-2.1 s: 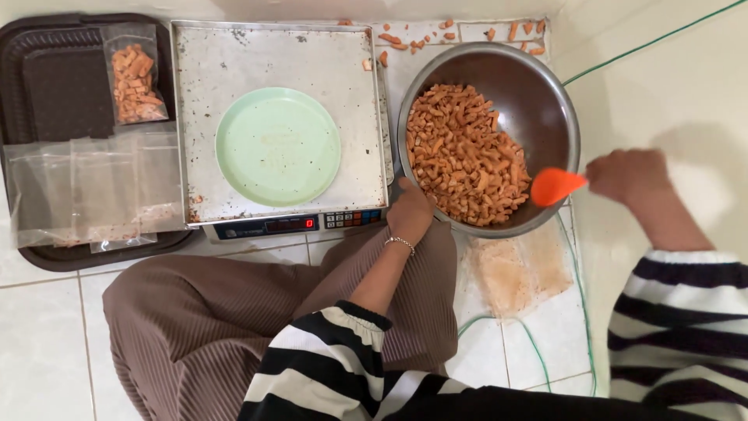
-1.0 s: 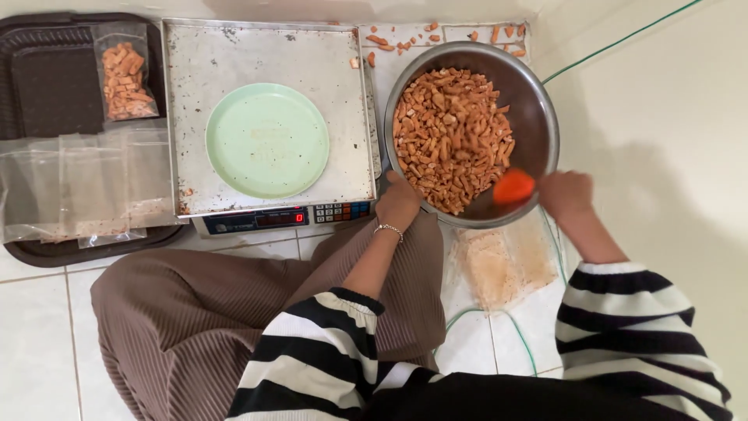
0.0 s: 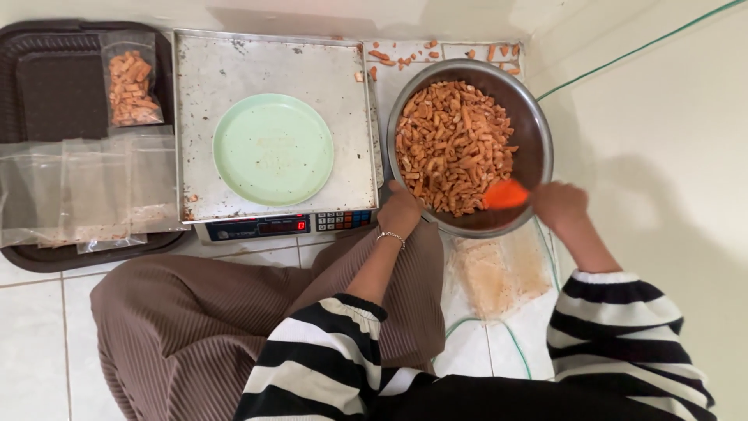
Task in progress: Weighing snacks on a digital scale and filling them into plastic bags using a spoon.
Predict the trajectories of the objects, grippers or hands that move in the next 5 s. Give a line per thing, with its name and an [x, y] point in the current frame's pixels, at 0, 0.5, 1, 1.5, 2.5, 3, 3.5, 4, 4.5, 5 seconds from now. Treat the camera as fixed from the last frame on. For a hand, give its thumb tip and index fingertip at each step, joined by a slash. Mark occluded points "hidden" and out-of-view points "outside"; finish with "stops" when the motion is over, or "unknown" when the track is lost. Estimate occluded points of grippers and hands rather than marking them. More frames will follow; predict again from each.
orange plastic spoon: [514, 195] [438, 176] [480, 213] [431, 157] [454, 134] [485, 123] [461, 170] [508, 162] [518, 207] [503, 170]
right hand: [531, 193]/[544, 201] [451, 186]/[456, 197] [501, 211]/[500, 219] [445, 168]/[443, 181] [465, 145]/[466, 159] [494, 138]/[499, 151] [489, 178]/[492, 174] [510, 175]/[518, 176] [546, 201]/[541, 200] [523, 197]/[522, 195]

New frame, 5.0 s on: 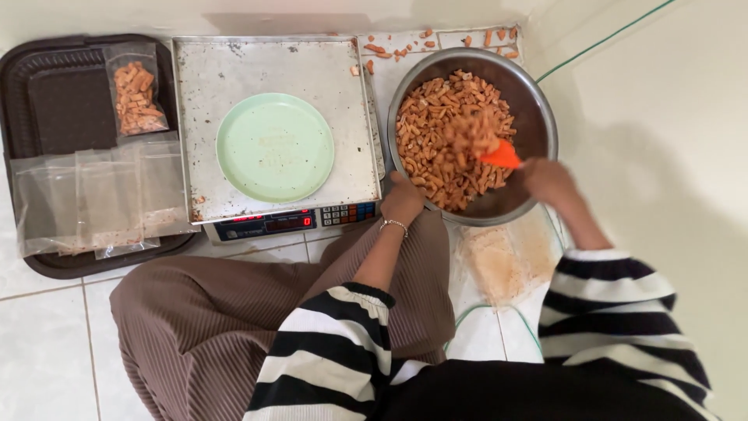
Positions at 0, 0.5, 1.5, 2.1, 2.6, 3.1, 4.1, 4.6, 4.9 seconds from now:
orange plastic spoon: [507, 158] [464, 193] [483, 150] [441, 192] [482, 200] [433, 152] [460, 163] [470, 120] [457, 115]
left hand: [419, 189]/[399, 181] [419, 189]/[400, 182] [417, 186]/[396, 180] [417, 186]/[396, 181] [418, 186]/[397, 180] [418, 186]/[398, 180] [416, 186]/[398, 180] [416, 189]/[398, 182] [403, 186]/[387, 182]
right hand: [528, 184]/[527, 183] [479, 199]/[483, 200] [508, 166]/[507, 168] [455, 197]/[458, 201] [497, 206]/[502, 212] [451, 166]/[446, 183] [476, 163]/[486, 170] [484, 137]/[485, 145] [476, 133]/[478, 133]

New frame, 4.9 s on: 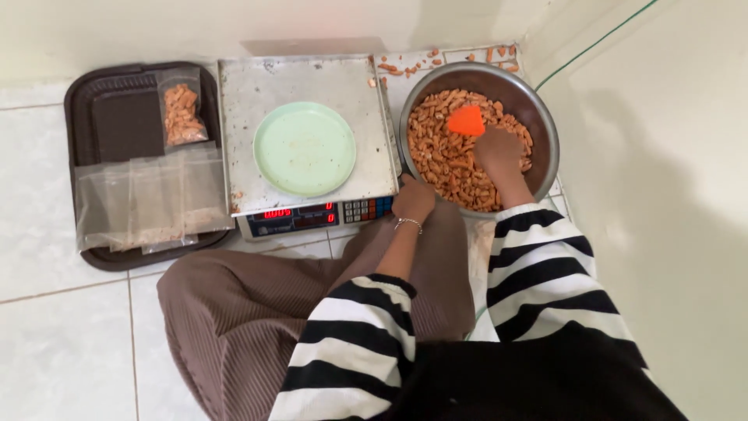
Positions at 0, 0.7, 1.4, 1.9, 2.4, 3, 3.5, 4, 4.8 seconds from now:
orange plastic spoon: [471, 125] [445, 145] [469, 136] [404, 117] [365, 133] [369, 129] [369, 134] [360, 130] [468, 120]
left hand: [424, 185]/[409, 184] [369, 270]/[362, 275] [370, 269]/[360, 271] [371, 266]/[360, 268] [370, 265]/[361, 267] [366, 228]/[375, 205] [384, 217]/[391, 192] [365, 269]/[364, 268] [368, 262]/[360, 267]
right hand: [488, 139]/[490, 141] [459, 160]/[464, 161] [480, 153]/[478, 163] [425, 143]/[425, 140] [392, 152]/[387, 140] [397, 150]/[390, 137] [397, 155]/[390, 144] [389, 156]/[381, 138] [443, 145]/[447, 136]

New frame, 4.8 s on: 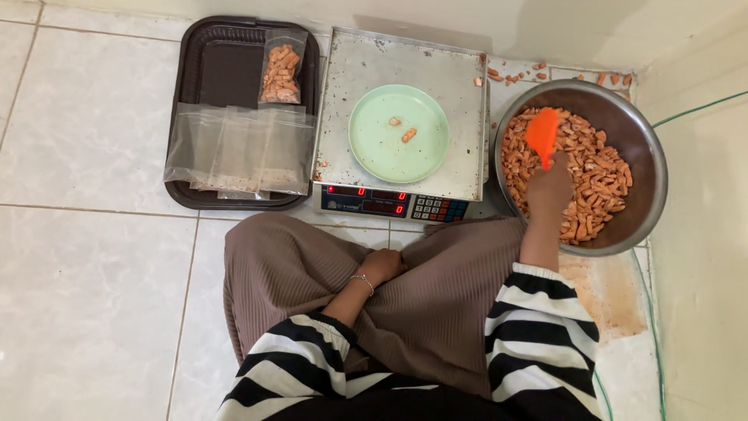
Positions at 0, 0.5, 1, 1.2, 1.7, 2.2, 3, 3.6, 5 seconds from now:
orange plastic spoon: [543, 141] [522, 143] [531, 150] [530, 133] [445, 134] [542, 122] [526, 140] [525, 116] [526, 140]
right hand: [512, 162]/[516, 154] [532, 156]/[534, 153] [544, 165]/[541, 165] [543, 157]/[537, 153] [470, 163]/[464, 148] [535, 148]/[549, 141] [533, 154]/[536, 155] [536, 146]/[530, 141] [530, 158]/[535, 154]

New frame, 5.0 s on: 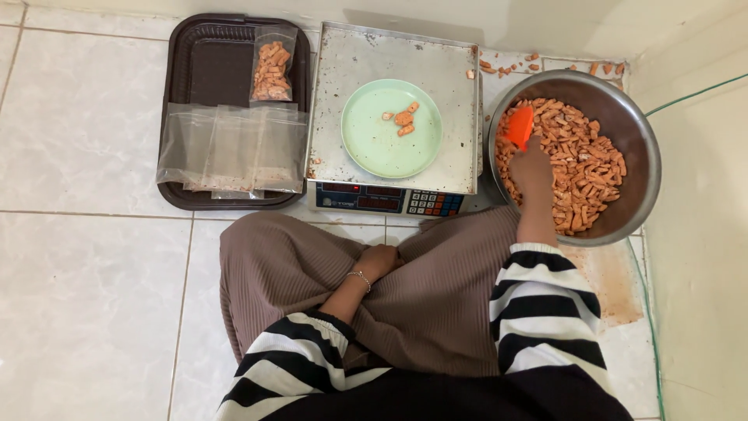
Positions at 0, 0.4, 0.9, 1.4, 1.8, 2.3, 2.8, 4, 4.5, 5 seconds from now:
orange plastic spoon: [521, 130] [532, 139] [513, 106] [449, 116] [443, 117] [441, 119] [438, 122] [446, 117] [452, 112] [535, 144]
right hand: [526, 148]/[531, 143] [537, 157]/[541, 154] [527, 136]/[523, 129] [477, 146]/[467, 130] [473, 147]/[463, 132] [472, 149]/[461, 133] [469, 152]/[459, 137] [475, 150]/[466, 133] [479, 147]/[474, 124] [536, 162]/[544, 157]

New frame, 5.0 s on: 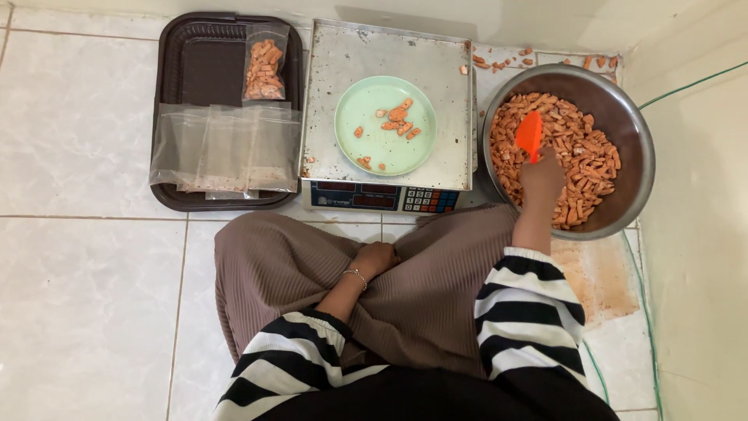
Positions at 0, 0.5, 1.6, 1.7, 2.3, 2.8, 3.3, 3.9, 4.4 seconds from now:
orange plastic spoon: [531, 139] [523, 135] [516, 131] [521, 130] [516, 109] [444, 120] [448, 118] [444, 116] [521, 134]
right hand: [532, 158]/[540, 153] [532, 157]/[534, 154] [531, 152]/[531, 146] [534, 153]/[534, 148] [535, 141]/[528, 130] [476, 139]/[466, 128] [483, 138]/[470, 126] [469, 142]/[464, 120] [525, 155]/[533, 149]

